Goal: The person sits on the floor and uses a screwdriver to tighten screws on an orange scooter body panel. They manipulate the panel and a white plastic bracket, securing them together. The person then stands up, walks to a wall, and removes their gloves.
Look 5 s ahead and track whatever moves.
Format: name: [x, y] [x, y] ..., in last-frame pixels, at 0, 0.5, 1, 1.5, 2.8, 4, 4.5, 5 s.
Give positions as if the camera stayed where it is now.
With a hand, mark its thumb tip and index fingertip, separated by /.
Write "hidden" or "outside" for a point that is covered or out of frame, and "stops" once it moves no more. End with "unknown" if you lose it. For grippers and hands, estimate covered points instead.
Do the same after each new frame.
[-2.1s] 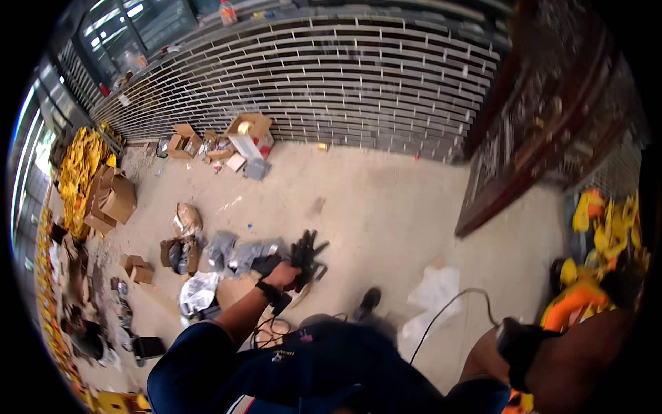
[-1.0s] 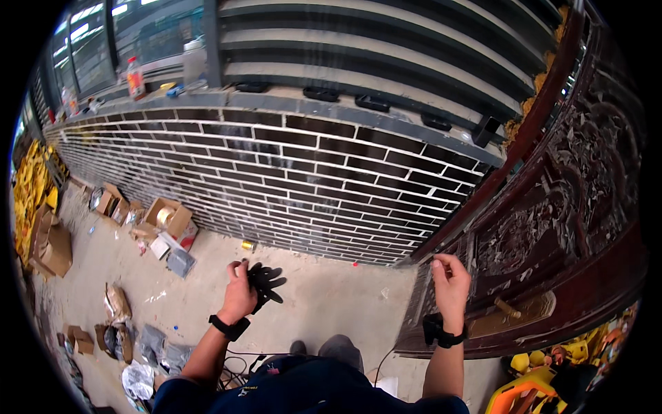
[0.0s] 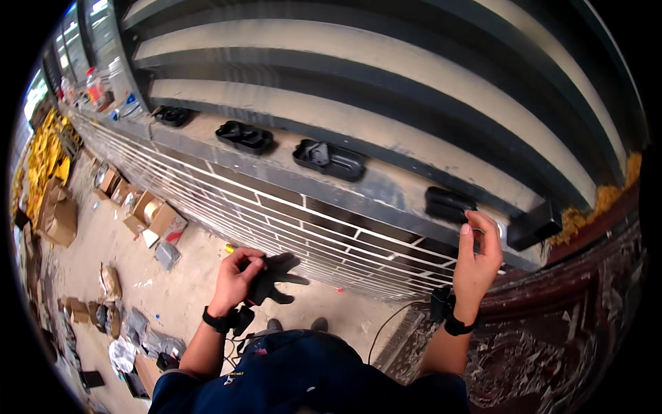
black gloves with red trim: [273, 279] [267, 267] [258, 259] [253, 255] [251, 269] [250, 264] [242, 265] [237, 261]
left hand: [260, 261]/[262, 257] [262, 252]/[265, 247] [253, 244]/[257, 240] [252, 239]/[257, 234] [251, 231]/[253, 217] [243, 231]/[248, 213] [240, 229]/[245, 219] [228, 221]/[231, 203]
right hand: [465, 226]/[468, 216] [322, 167]/[332, 151] [325, 169]/[335, 151] [313, 187]/[321, 172] [256, 239]/[257, 231] [304, 173]/[308, 172] [265, 154]/[266, 137] [261, 152]/[263, 141]

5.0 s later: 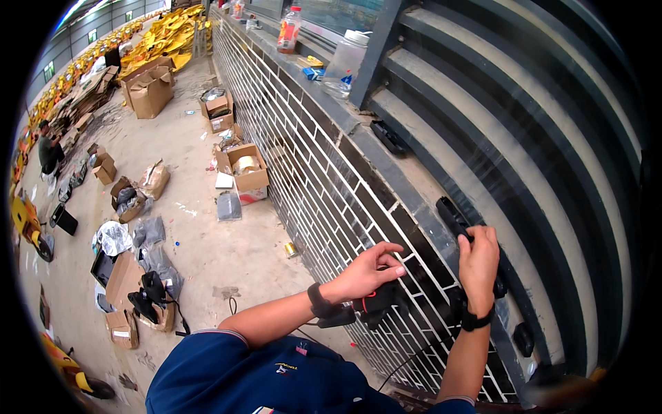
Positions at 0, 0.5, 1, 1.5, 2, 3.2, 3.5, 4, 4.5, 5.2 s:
black gloves with red trim: [380, 300] [376, 313] [404, 270] [408, 253] [390, 295] [411, 297] [411, 299] [406, 297] [415, 298] [406, 285]
black plastic case tray: [454, 219] [418, 279] [442, 230] [455, 217] stops
small black cap: hidden hidden [465, 307] [453, 332] [424, 326] [390, 320] [386, 324] hidden hidden hidden
left hand: [401, 269]/[403, 253] [412, 284]/[417, 255] [438, 236]/[429, 209] [448, 217]/[436, 184] [409, 260]/[410, 254] [417, 266]/[418, 261] [416, 268]/[418, 263] [408, 267]/[411, 264] [418, 268]/[423, 266] [403, 249]/[408, 249]
right hand: [464, 240]/[470, 234] [427, 307]/[435, 300] [462, 314]/[463, 316] [447, 340]/[447, 342] [427, 332]/[429, 318] [395, 320]/[386, 309] [384, 327]/[382, 312] [367, 333]/[384, 313] [367, 330]/[383, 313] [362, 335]/[376, 311]

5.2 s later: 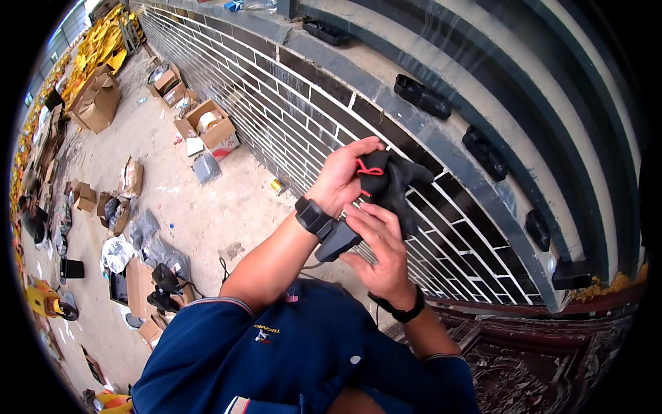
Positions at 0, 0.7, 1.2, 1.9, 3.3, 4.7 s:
black gloves with red trim: [387, 182] [349, 184] [349, 208] [365, 249] [378, 260] [346, 183]
black plastic case tray: [422, 96] [418, 93] [422, 95] [422, 95] [422, 95] [392, 116]
small black cap: hidden hidden [387, 169] [404, 220] hidden hidden
left hand: [371, 142]/[377, 141] [354, 139]/[357, 136] [373, 161]/[385, 157] [397, 224]/[406, 213] [408, 252]/[423, 220] [376, 140]/[364, 82]
right hand: [347, 250]/[352, 217] [425, 80]/[430, 86] [396, 183]/[396, 167] [425, 145]/[410, 149] [431, 120]/[407, 126] [431, 152]/[433, 142]

